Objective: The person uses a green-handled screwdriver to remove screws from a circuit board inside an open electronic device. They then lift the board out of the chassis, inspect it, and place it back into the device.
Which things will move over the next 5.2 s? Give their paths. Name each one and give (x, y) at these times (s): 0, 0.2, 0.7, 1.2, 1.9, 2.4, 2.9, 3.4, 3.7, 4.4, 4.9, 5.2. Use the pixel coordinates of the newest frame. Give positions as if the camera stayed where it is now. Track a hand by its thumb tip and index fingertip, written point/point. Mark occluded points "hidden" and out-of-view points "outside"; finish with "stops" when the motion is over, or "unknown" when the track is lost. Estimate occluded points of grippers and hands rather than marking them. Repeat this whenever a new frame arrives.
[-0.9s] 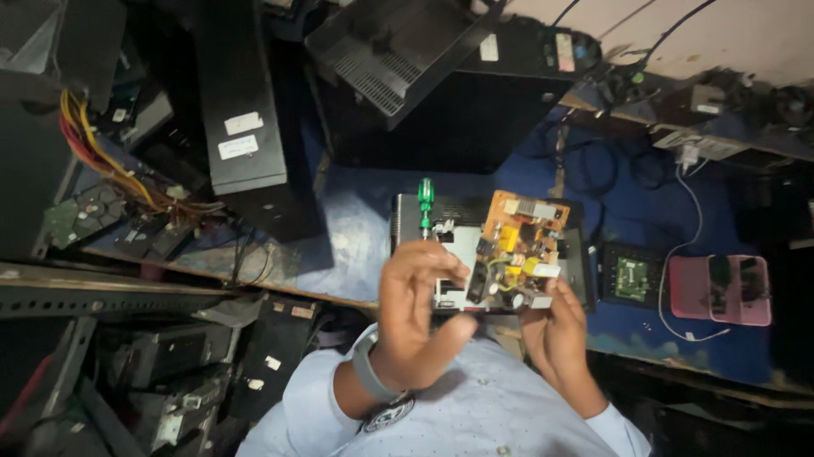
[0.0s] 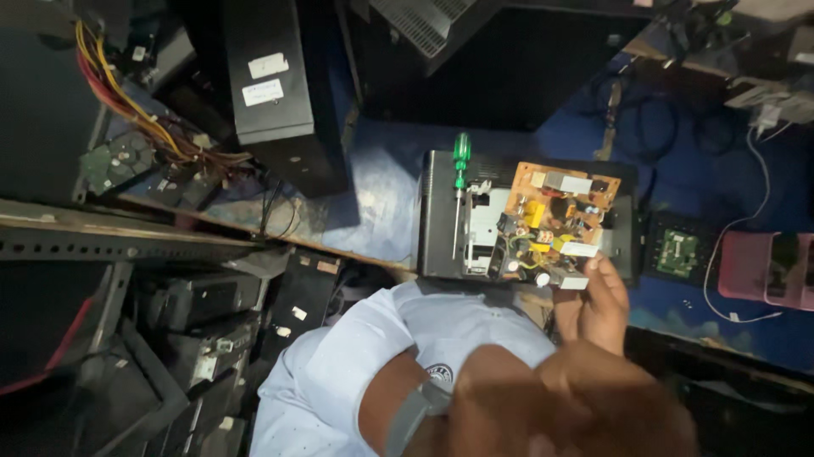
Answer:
orange circuit board: (555, 225) (545, 228) (536, 233) (541, 234) (547, 228) (568, 240) (595, 250) (630, 275) (639, 287) (635, 290) stops
left hand: (433, 370)/(511, 269) (429, 389)/(507, 288) (434, 407)/(498, 316) (446, 411)/(502, 334) (479, 394)/(520, 337) (517, 265)/(516, 238) (547, 268)/(544, 245) (586, 293)/(579, 270) (572, 292)/(564, 267) (567, 291)/(558, 256) (573, 302)/(573, 269) (603, 320)/(591, 280)
right hand: (591, 259)/(567, 241) (585, 265)/(568, 247) (576, 267)/(558, 247) (577, 265)/(559, 245) (587, 258)/(569, 239) (608, 270)/(589, 257) (632, 276)/(613, 262) (657, 297)/(638, 283) (676, 320)/(651, 307) (681, 329)/(659, 302) (680, 326)/(655, 303) (668, 318)/(643, 297)

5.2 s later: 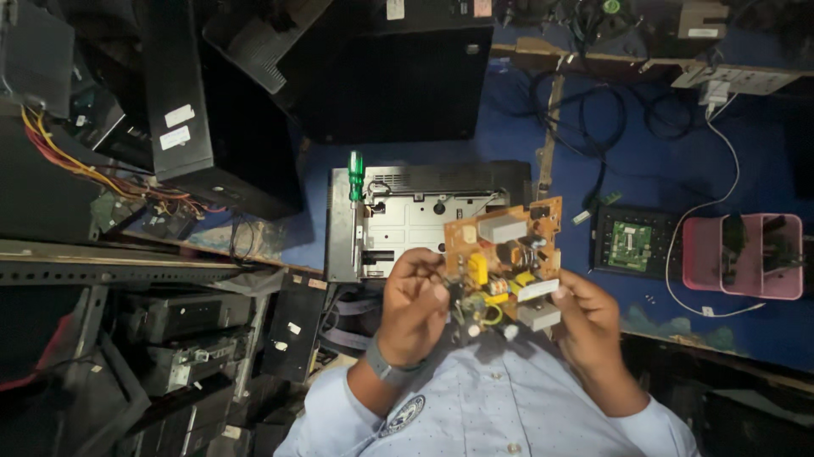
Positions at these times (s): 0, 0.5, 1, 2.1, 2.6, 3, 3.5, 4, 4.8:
orange circuit board: (502, 267) (562, 328) (527, 301) (504, 256) (510, 261) (512, 264) (520, 261) (516, 256) (643, 221)
left hand: (441, 289)/(437, 254) (513, 386)/(498, 335) (477, 335)/(463, 294) (435, 262)/(435, 230) (451, 277)/(448, 245) (454, 280)/(450, 247) (461, 280)/(457, 247) (449, 260)/(451, 240) (425, 254)/(419, 233)
right hand: (557, 289)/(540, 271) (584, 313)/(561, 305) (569, 305)/(549, 282) (561, 287)/(548, 266) (567, 286)/(550, 265) (566, 287)/(552, 266) (577, 285)/(557, 264) (578, 297)/(571, 280) (671, 282)/(661, 268)

